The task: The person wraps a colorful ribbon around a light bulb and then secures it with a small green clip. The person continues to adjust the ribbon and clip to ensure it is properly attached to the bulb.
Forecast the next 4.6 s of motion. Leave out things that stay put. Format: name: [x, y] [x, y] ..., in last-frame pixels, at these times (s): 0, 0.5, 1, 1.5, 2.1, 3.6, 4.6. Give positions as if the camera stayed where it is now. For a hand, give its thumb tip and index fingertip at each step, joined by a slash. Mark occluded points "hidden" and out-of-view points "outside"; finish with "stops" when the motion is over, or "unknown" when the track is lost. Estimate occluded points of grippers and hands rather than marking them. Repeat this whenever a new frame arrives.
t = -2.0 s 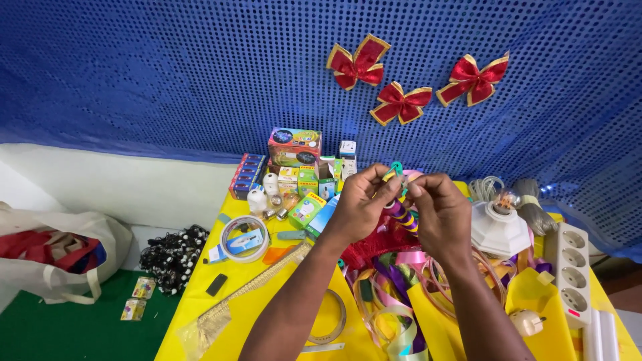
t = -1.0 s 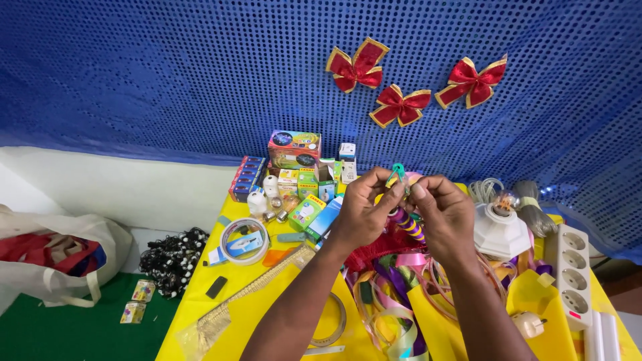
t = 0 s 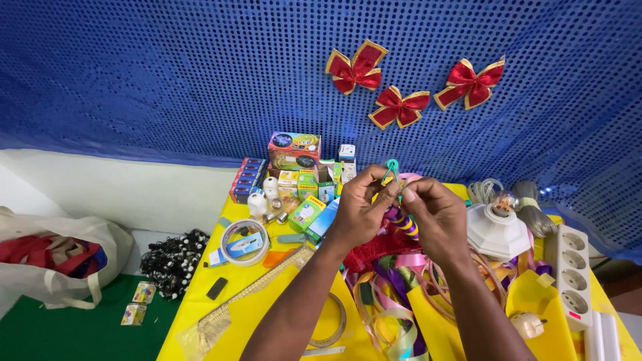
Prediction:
purple and yellow ribbon-wrapped piece with green tip: [399, 217] [397, 215] [399, 215] [408, 223] [402, 216] [395, 210] [390, 208]
left hand: [395, 183]/[399, 183] [396, 182]/[400, 178] [400, 183]/[400, 175] [415, 198]/[416, 190] [404, 186]/[404, 178] [390, 178]/[391, 175] [393, 176]/[390, 173]
right hand: [407, 191]/[402, 196] [413, 189]/[413, 193] [423, 186]/[419, 183] [413, 192]/[419, 185] [427, 181]/[420, 183] [407, 190]/[401, 192] [395, 194]/[399, 195]

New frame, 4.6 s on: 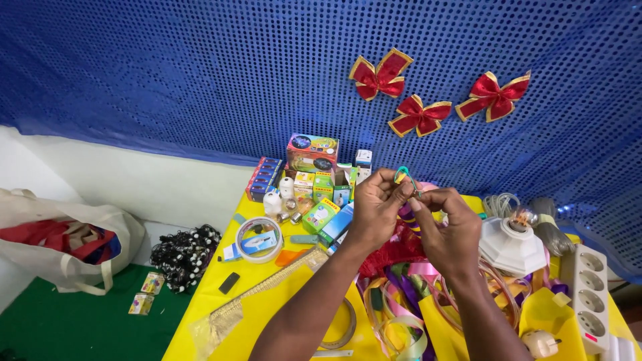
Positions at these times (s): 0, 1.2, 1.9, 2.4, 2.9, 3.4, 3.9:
left hand: [413, 183]/[409, 180] [416, 187]/[414, 183] [416, 186]/[414, 180] [417, 186]/[417, 180] [415, 186]/[414, 179] [412, 185]/[409, 178] [425, 195]/[415, 178]
right hand: [414, 202]/[418, 203] [431, 197]/[428, 201] [432, 195]/[425, 198] [423, 196]/[415, 197] stops

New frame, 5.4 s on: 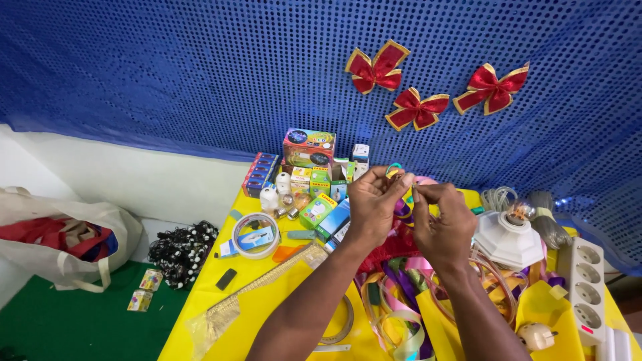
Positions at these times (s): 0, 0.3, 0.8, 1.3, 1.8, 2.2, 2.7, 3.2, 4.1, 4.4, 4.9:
left hand: [413, 178]/[405, 171] [412, 177]/[403, 171] [408, 183]/[409, 171] [410, 181]/[415, 167] [413, 183]/[416, 166] [414, 185]/[414, 166] [412, 187]/[413, 169] [416, 191]/[420, 172] [406, 172]/[409, 183] [406, 175]/[406, 186] [413, 182]/[412, 190]

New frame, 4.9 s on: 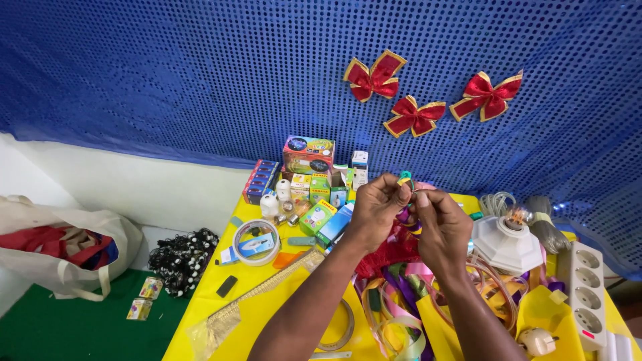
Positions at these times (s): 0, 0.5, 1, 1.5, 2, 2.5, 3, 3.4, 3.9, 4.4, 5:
left hand: [410, 188]/[410, 195] [413, 190]/[413, 193] [413, 189]/[412, 191] [416, 192]/[415, 194] [413, 191]/[412, 190] [414, 187]/[414, 185] [418, 191]/[417, 183] [415, 192]/[413, 186] [419, 196]/[418, 188] [419, 199]/[418, 191] [428, 201]/[425, 190]
right hand: [422, 195]/[413, 199] [420, 195]/[413, 201] [420, 198]/[428, 197] [426, 198]/[425, 198] [424, 197]/[424, 198] [427, 195]/[422, 196] [429, 193]/[422, 199] [426, 195]/[419, 201] [427, 197]/[426, 200] [429, 198]/[430, 200] [439, 190]/[437, 198]

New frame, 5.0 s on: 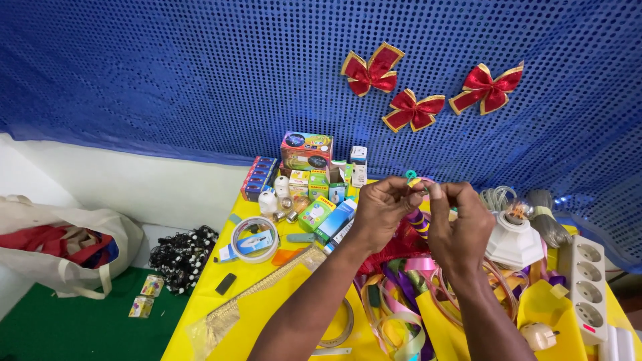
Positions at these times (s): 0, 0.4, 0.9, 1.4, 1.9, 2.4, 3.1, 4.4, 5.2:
left hand: [428, 196]/[424, 185] [424, 194]/[421, 183] [420, 191]/[418, 178] [418, 192]/[418, 177] [416, 191]/[420, 178] [414, 188]/[418, 175] [423, 191]/[425, 179] [418, 183]/[413, 177] [414, 187]/[409, 178]
right hand: [438, 185]/[436, 194] [437, 188]/[430, 204] [428, 192]/[437, 182] [426, 190]/[424, 189] [431, 189]/[427, 191] [430, 190]/[425, 189] [440, 187]/[431, 193] [432, 187]/[428, 185] [419, 192]/[419, 195]

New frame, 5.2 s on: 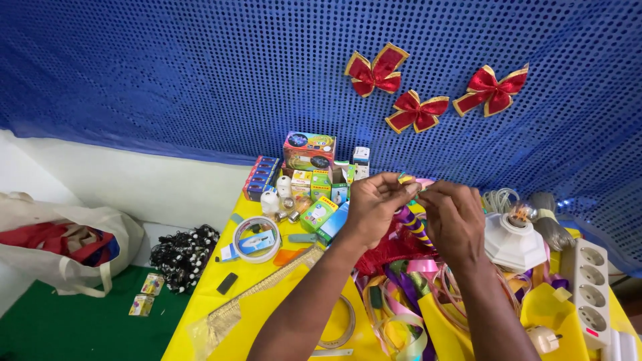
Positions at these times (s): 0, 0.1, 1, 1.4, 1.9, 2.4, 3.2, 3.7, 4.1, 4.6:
left hand: [418, 188]/[413, 179] [417, 187]/[413, 180] [423, 195]/[420, 183] [419, 191]/[416, 180] [416, 188]/[413, 178] [421, 199]/[419, 183] [415, 198]/[415, 184] [412, 200]/[409, 180] [417, 202]/[415, 182] [403, 188]/[410, 174]
right hand: [423, 193]/[423, 196] [418, 198]/[420, 197] [431, 189]/[431, 200] [438, 184]/[421, 197] [419, 195]/[421, 190] [436, 192]/[431, 193] [439, 190]/[425, 211] [425, 196]/[428, 189] [427, 195]/[422, 207] [438, 188]/[421, 195]

